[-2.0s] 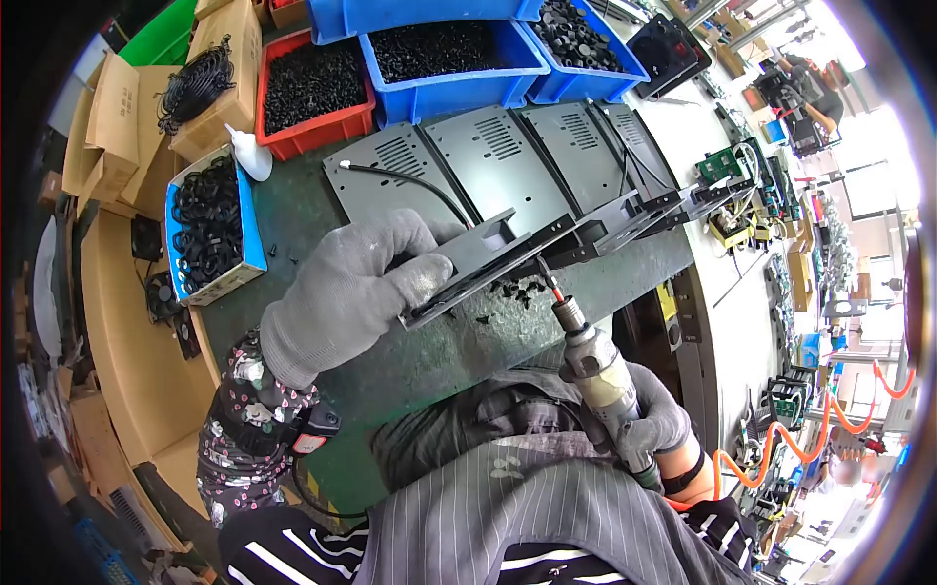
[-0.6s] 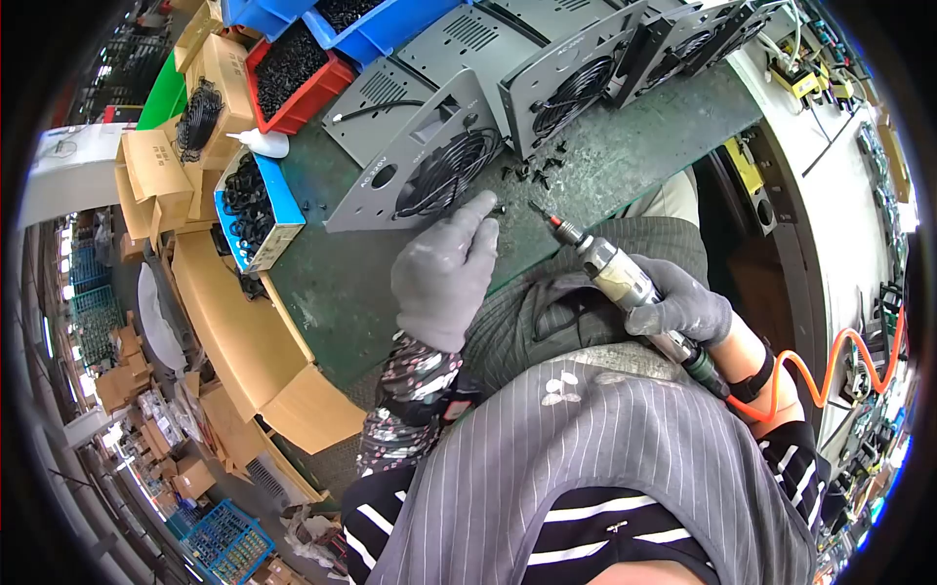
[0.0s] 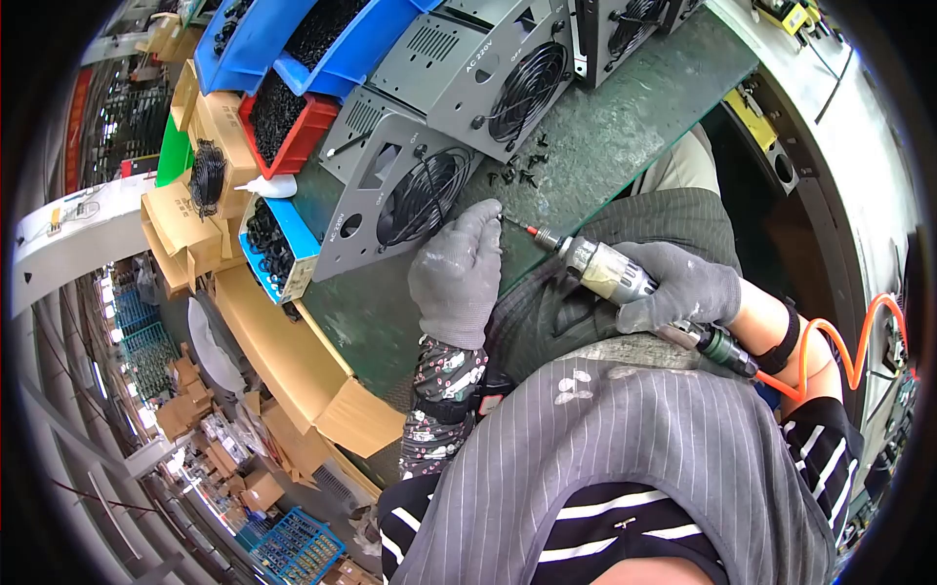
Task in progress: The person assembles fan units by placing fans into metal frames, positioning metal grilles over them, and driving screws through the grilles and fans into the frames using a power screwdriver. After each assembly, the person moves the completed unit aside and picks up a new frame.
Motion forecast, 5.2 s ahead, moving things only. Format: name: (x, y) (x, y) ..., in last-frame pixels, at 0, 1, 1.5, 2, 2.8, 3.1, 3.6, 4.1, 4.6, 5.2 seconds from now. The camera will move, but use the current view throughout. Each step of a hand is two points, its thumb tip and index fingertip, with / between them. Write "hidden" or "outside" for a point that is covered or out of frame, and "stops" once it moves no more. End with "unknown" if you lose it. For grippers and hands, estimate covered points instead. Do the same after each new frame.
pneumatic screwdriver with orange hose: (612, 275) (612, 289) (597, 316) (540, 333) (491, 361) (534, 351) (614, 298) (618, 296) (611, 306) (578, 330)
grey metal frame with fan and grille: (398, 193) (398, 193) (396, 188) (396, 184) (394, 170) (395, 191) stops
small black screw: (505, 218) (495, 230) (454, 242) (369, 243) (365, 256) stops
left hand: (491, 224)/(487, 205) (438, 266)/(360, 261) (441, 217)/(385, 208) (449, 228)/(390, 208) (439, 219)/(375, 208) (429, 238)/(361, 217) (469, 241)/(457, 207) (460, 247)/(452, 248) (446, 270)/(453, 244) (417, 273)/(435, 254)
right hand: (620, 326)/(603, 284) (620, 354)/(599, 294) (611, 387)/(573, 314) (545, 424)/(529, 319) (496, 414)/(494, 382) (550, 439)/(515, 340) (617, 355)/(600, 301) (624, 346)/(605, 302) (621, 365)/(592, 312) (593, 396)/(560, 328)

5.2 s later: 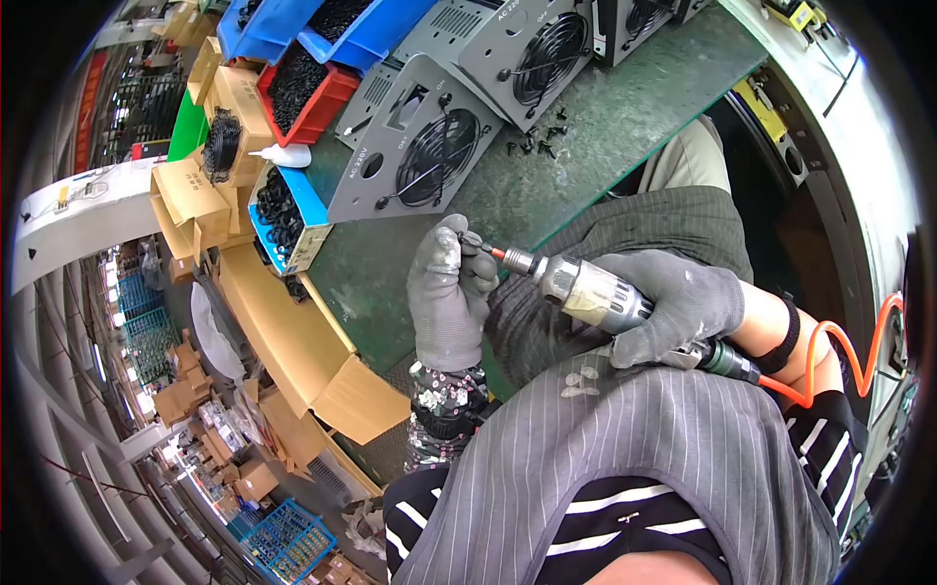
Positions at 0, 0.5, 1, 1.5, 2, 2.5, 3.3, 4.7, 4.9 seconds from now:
pneumatic screwdriver with orange hose: (597, 297) (570, 276) (547, 273) (619, 268) (637, 271) (645, 269) (659, 265) (619, 213) (608, 210)
small black screw: (471, 241) (447, 208) (439, 208) (436, 204) hidden hidden hidden hidden hidden
small black screw: hidden hidden hidden hidden (518, 153) (528, 170) (539, 179) (491, 129) (488, 128)
left hand: (433, 234)/(451, 219) (432, 229)/(386, 200) (452, 219)/(416, 199) (459, 256)/(447, 226) (521, 167)/(502, 144) (519, 175)/(509, 152) (521, 198)/(518, 173) (422, 193)/(381, 145) (410, 177)/(384, 135)
right hand: (614, 363)/(578, 298) (574, 333)/(567, 286) (541, 321)/(541, 290) (617, 327)/(607, 282) (641, 322)/(617, 272) unknown

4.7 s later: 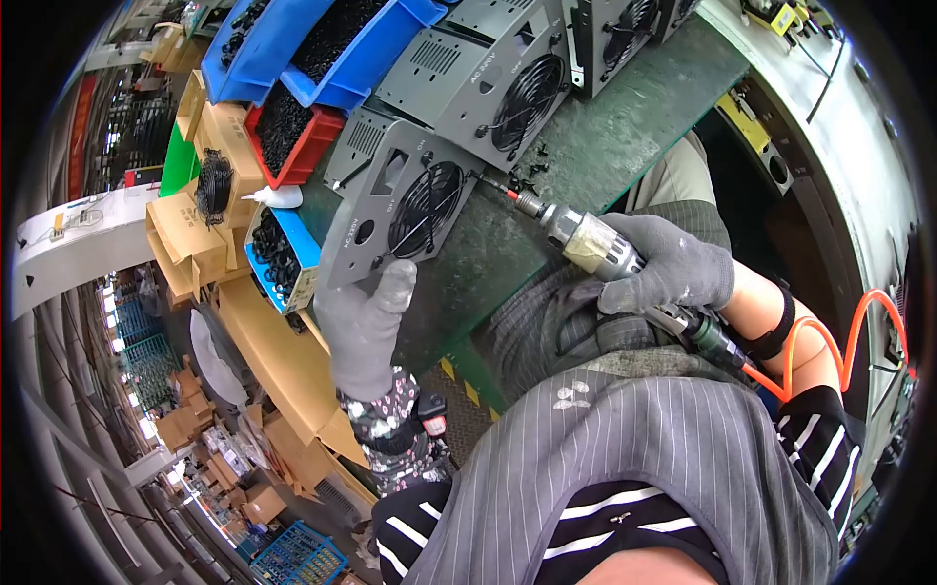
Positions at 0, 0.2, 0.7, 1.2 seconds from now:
pneumatic screwdriver with orange hose: (600, 249) (589, 247) (582, 241) (745, 261)
left hand: (409, 252)/(368, 200) (398, 231)/(371, 187) (410, 231)/(381, 193) (384, 236)/(360, 200)
right hand: (601, 305)/(581, 254) (588, 297)/(575, 258) (577, 289)/(572, 263) (740, 317)/(730, 267)

